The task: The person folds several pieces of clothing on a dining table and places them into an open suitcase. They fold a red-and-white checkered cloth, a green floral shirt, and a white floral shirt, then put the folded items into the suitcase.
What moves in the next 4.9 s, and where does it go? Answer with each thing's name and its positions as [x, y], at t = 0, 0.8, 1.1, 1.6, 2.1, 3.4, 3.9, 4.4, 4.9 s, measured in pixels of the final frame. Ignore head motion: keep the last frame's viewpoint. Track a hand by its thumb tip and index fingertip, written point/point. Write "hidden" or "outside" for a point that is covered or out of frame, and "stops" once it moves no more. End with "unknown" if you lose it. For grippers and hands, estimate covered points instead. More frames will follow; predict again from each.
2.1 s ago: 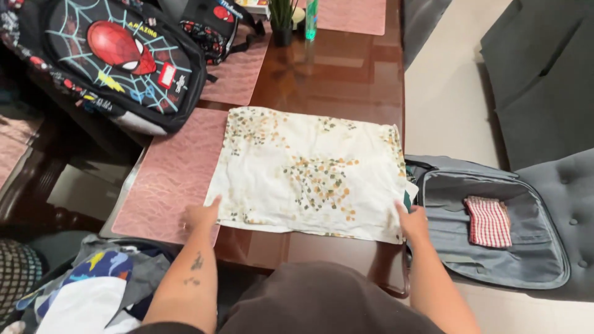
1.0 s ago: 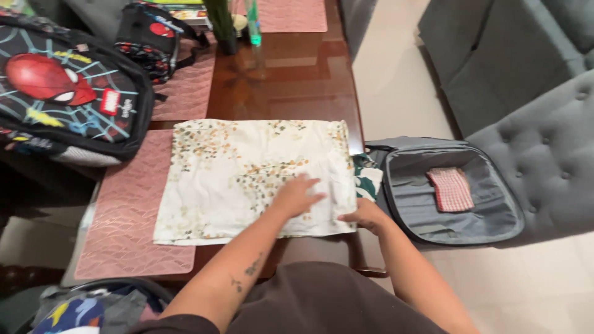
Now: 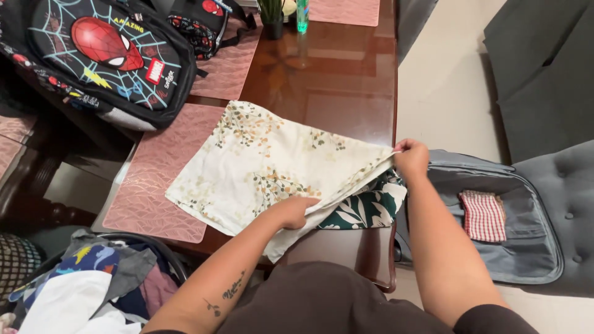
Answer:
white floral cloth: [274, 174] [259, 166] [249, 149] [244, 153] [249, 148] [294, 179] [302, 185] stops
green floral garment: [366, 206] [366, 206] [366, 206] [366, 206] [358, 189] [328, 92] stops
left hand: [299, 219]/[321, 202] [186, 181]/[194, 181] [171, 170]/[178, 164] [252, 208]/[247, 176] [236, 189]/[240, 163] [297, 208]/[297, 185] [311, 222]/[308, 191] [262, 208]/[244, 186] [313, 189]/[313, 171]
right hand: [397, 152]/[394, 151] [297, 84]/[297, 77] [263, 73]/[261, 56] [274, 166]/[277, 145] [312, 208]/[342, 167] [347, 202]/[355, 200] [302, 206]/[308, 178] [334, 215]/[352, 190] [329, 227]/[325, 172]

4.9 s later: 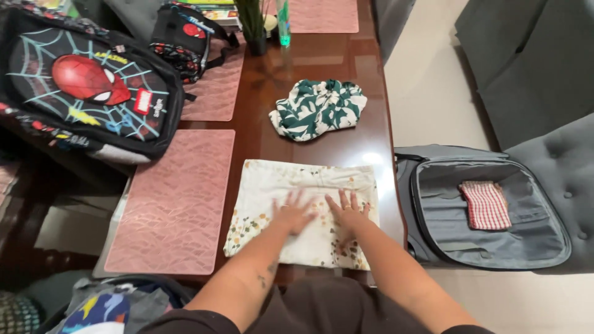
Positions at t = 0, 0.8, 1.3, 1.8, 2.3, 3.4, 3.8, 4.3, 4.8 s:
white floral cloth: [302, 213] [302, 213] [308, 208] [285, 217] [280, 222] [285, 213] [290, 213] [286, 215] [313, 220]
left hand: [318, 215]/[314, 195] [277, 178]/[264, 160] [303, 226]/[296, 201] [284, 202]/[288, 202] [257, 212]/[257, 200] [287, 262]/[260, 220] [289, 257]/[260, 214] [285, 242]/[241, 210] [329, 220]/[329, 197]
right hand: [340, 255]/[327, 195] [351, 205]/[369, 165] [360, 222]/[374, 219] [302, 213]/[298, 175] [297, 281]/[285, 220] [338, 234]/[332, 222] [336, 230]/[336, 213] [331, 222]/[337, 214] [337, 230]/[350, 191]

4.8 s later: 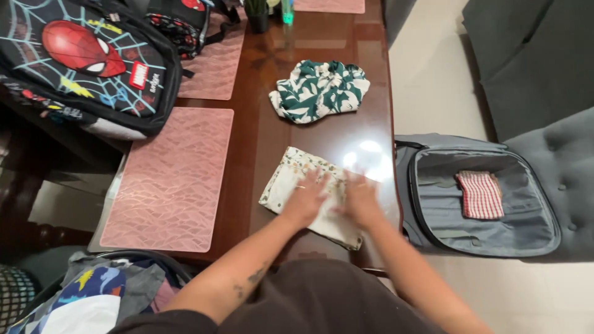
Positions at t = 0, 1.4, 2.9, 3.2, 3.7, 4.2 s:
white floral cloth: [311, 198] [318, 188] [261, 172] [245, 166] [237, 194] [237, 194]
green floral garment: [319, 91] [319, 91] [329, 104] [340, 139] [339, 186] [341, 193]
left hand: [327, 198]/[328, 175] [306, 170]/[273, 147] [228, 161]/[210, 143] [276, 160]/[271, 141] [330, 204]/[338, 195] [316, 158]/[326, 143]
right hand: [333, 208]/[348, 171] [339, 235]/[351, 174] [337, 150]/[336, 149] [362, 190]/[363, 187] [333, 208]/[362, 191] [358, 173]/[352, 155]

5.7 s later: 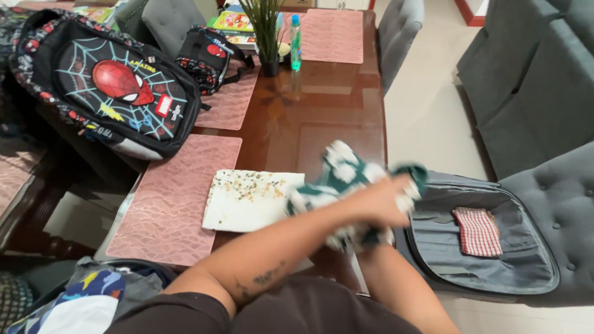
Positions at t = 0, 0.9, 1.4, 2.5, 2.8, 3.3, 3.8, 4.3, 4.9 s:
white floral cloth: [251, 200] [251, 200] [251, 200] [252, 195] [257, 188] [289, 189] [422, 232] hidden hidden
green floral garment: [353, 193] [296, 161] [262, 175] [258, 198] [262, 192] [293, 190] [417, 227] [507, 262] [500, 232]
left hand: [404, 220]/[408, 184] [253, 182]/[284, 175] [233, 171]/[240, 146] [226, 185]/[219, 177] [242, 180]/[215, 182] [275, 182]/[270, 183] [393, 208]/[383, 206] [475, 243]/[451, 236] [462, 231]/[443, 211]
right hand: [372, 178]/[336, 167] [357, 150]/[311, 132] [305, 175]/[307, 164] [293, 213]/[301, 185] [289, 183]/[303, 197] [330, 185]/[335, 187] [465, 225]/[457, 228] [560, 262]/[553, 257] [547, 258]/[530, 237]

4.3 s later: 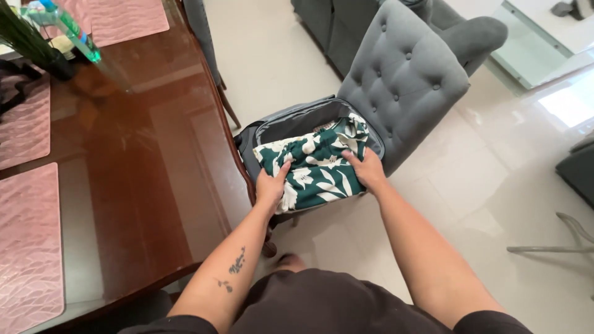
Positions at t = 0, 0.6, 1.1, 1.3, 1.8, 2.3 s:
green floral garment: [313, 167] [330, 143] [335, 131] [337, 121] [343, 122] [346, 133]
left hand: [289, 163]/[279, 166] [305, 156]/[290, 145] [306, 155]/[308, 139] [308, 146]/[305, 125] [314, 152]/[306, 128] [316, 150]/[310, 128]
right hand: [347, 148]/[349, 146] [369, 148]/[355, 137] [372, 134]/[353, 119] [374, 123]/[355, 108] [386, 130]/[367, 121] [386, 132]/[370, 120]

